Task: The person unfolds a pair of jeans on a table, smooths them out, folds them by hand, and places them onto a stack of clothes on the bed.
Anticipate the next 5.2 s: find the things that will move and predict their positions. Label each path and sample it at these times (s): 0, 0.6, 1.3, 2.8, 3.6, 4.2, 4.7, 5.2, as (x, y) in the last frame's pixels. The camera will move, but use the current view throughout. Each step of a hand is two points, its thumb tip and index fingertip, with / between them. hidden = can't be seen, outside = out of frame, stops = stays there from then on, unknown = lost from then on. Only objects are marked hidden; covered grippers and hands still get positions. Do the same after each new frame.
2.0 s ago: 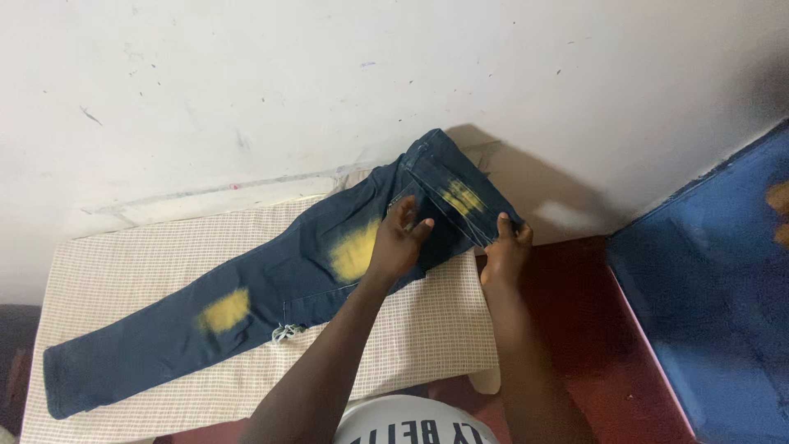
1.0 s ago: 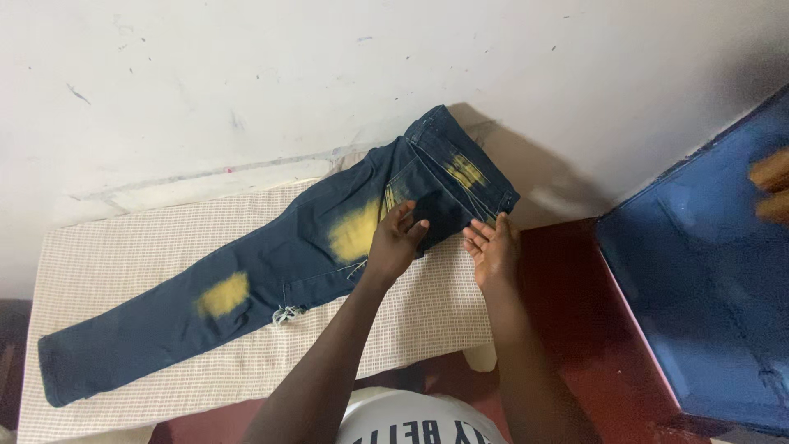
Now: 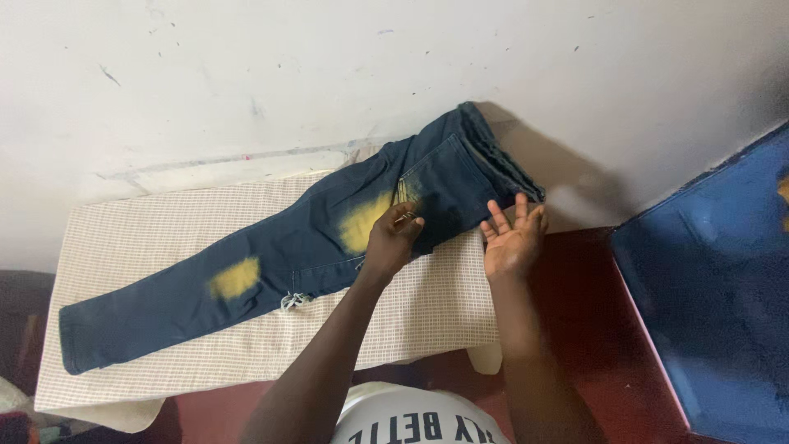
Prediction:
dark blue jeans with yellow patches: (323, 232) (321, 234) (324, 235) (342, 236) (286, 220) (269, 232) (272, 239) (314, 245)
left hand: (420, 219)/(411, 205) (416, 217)/(405, 205) (412, 223)/(404, 212) (418, 260)/(378, 238) (286, 269)/(241, 248) (251, 292)/(216, 274) (263, 281)/(230, 272) (351, 307)/(310, 296)
right hand: (542, 211)/(540, 203) (490, 215)/(497, 215) (457, 228)/(458, 237) (432, 221)/(436, 224) (319, 263)/(323, 264) (392, 277)/(379, 298) (387, 274)/(402, 263) (465, 300)/(476, 294)

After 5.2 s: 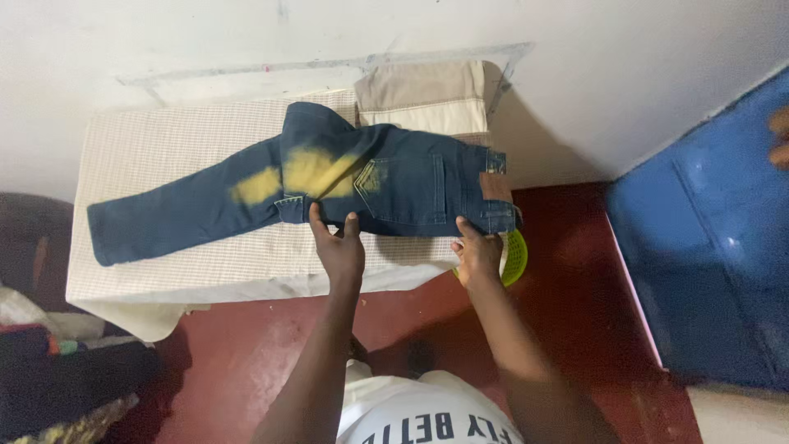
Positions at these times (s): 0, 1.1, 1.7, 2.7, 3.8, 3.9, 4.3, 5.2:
dark blue jeans with yellow patches: (314, 166) (310, 171) (310, 171) (316, 176) (226, 189) (220, 193) (238, 208) (233, 210)
left hand: (353, 213)/(313, 202) (346, 254)/(340, 247) (214, 247)/(215, 241) (112, 248)/(97, 260) (10, 215)/outside (2, 215)/outside (3, 235)/outside (47, 231)/(35, 225)
right hand: (460, 220)/(470, 218) (360, 242)/(351, 251) (231, 240)/(226, 247) (118, 191)/(119, 200) (124, 211)/(132, 208) (124, 212)/(132, 210) (122, 245)/(140, 235) (122, 249)/(141, 237)

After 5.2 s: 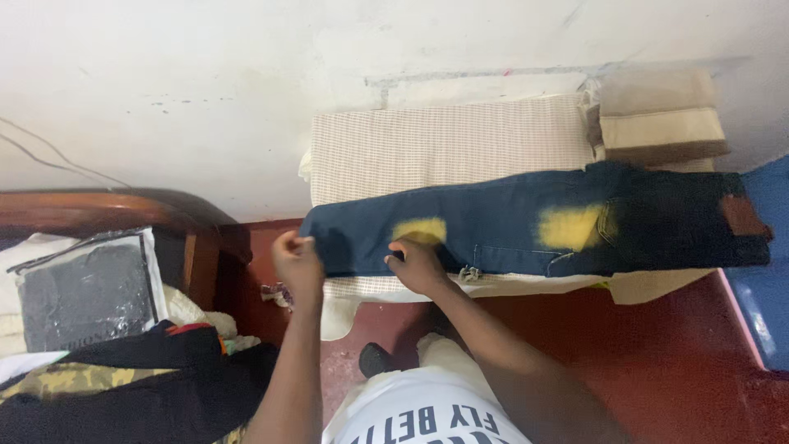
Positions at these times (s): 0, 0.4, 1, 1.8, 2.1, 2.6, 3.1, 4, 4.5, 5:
dark blue jeans with yellow patches: (518, 224) (520, 220) (512, 221) (534, 225) (532, 225) (523, 215) (539, 222) (578, 234) (600, 230) (600, 220)
left hand: (309, 238)/(294, 232) (384, 241)/(375, 236) (408, 243)/(396, 237) (571, 271)/(554, 252) (576, 276)/(563, 250) (566, 269)/(555, 245) (589, 284)/(556, 237) (597, 219)/(599, 212) (609, 214)/(593, 214) (612, 176)/(604, 168)
right hand: (387, 259)/(391, 246) (449, 244)/(462, 226) (473, 247)/(475, 234) (605, 262)/(601, 256) (626, 263)/(630, 257) (649, 260)/(642, 259) (681, 238)/(664, 232) (705, 267)/(713, 236) (761, 231)/(768, 197) (750, 184)/(771, 151)

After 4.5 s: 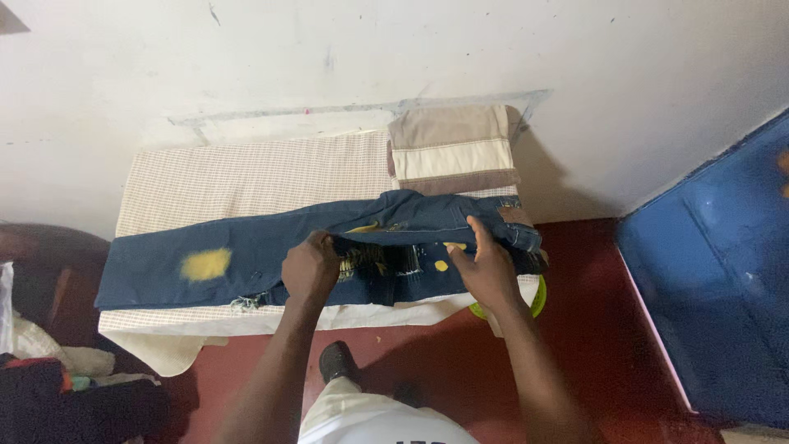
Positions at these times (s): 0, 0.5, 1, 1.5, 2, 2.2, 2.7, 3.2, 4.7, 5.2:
dark blue jeans with yellow patches: (333, 253) (328, 243) (315, 227) (325, 218) (339, 216) (336, 211) (332, 213) (332, 213) (349, 193) (347, 194)
left hand: (328, 237)/(328, 237) (318, 201)/(318, 194) (315, 153)/(316, 150) (338, 142)/(331, 121) (357, 178)/(338, 147) (362, 189)/(352, 176) (369, 201)/(358, 200) (369, 202)/(353, 199) (388, 132)/(379, 90) (381, 115)/(380, 110)
right hand: (450, 250)/(473, 217) (442, 205)/(470, 174) (435, 158)/(464, 138) (450, 132)/(480, 120) (442, 136)/(472, 122) (444, 145)/(460, 134) (422, 185)/(427, 184) (426, 194)/(432, 198) (462, 142)/(482, 132) (456, 130)/(474, 132)

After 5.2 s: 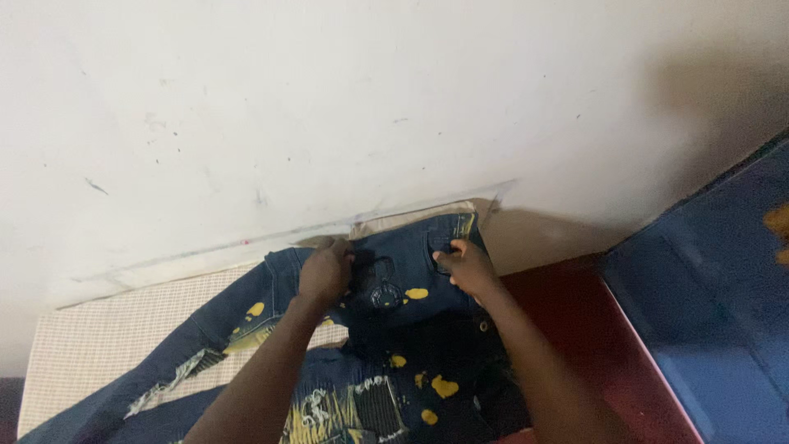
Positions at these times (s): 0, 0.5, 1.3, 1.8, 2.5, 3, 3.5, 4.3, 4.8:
dark blue jeans with yellow patches: (327, 348) (325, 352) (322, 370) (322, 370) (322, 370) (322, 370) (322, 370) (342, 364) (311, 374)
left hand: (351, 255)/(349, 248) (349, 254)/(343, 250) (400, 307)/(372, 270) (397, 335)/(371, 296) (349, 372)/(317, 349) (274, 415)/(236, 397) outside (113, 416)/(95, 411) (89, 386)/(83, 393)
right hand: (435, 255)/(454, 246) (453, 250)/(460, 252) (430, 262)/(436, 246) (405, 309)/(413, 273) (356, 356)/(364, 317) (284, 414)/(296, 374) outside/(227, 432) (149, 399)/(164, 351) (115, 401)/(125, 364)

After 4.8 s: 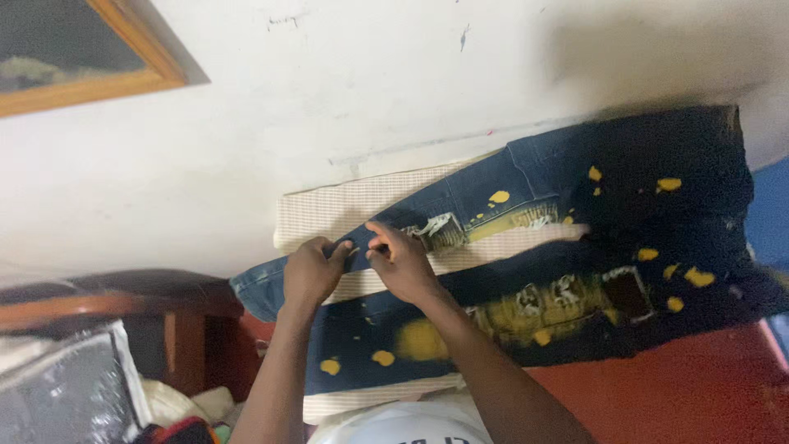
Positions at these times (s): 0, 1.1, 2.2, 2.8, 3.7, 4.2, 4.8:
dark blue jeans with yellow patches: (530, 249) (524, 259) (522, 259) (511, 258) (513, 244) stops
left hand: (348, 237)/(331, 247) (322, 249)/(319, 255) (298, 218)/(285, 220) (355, 285)/(349, 255) (355, 264)/(346, 249) (421, 268)/(415, 242) (428, 253)/(432, 237)
right hand: (370, 253)/(371, 222) (431, 240)/(422, 243) (430, 239)/(426, 232) (397, 251)/(383, 263) (440, 259)/(436, 256) (500, 257)/(499, 251) (503, 247)/(514, 211)

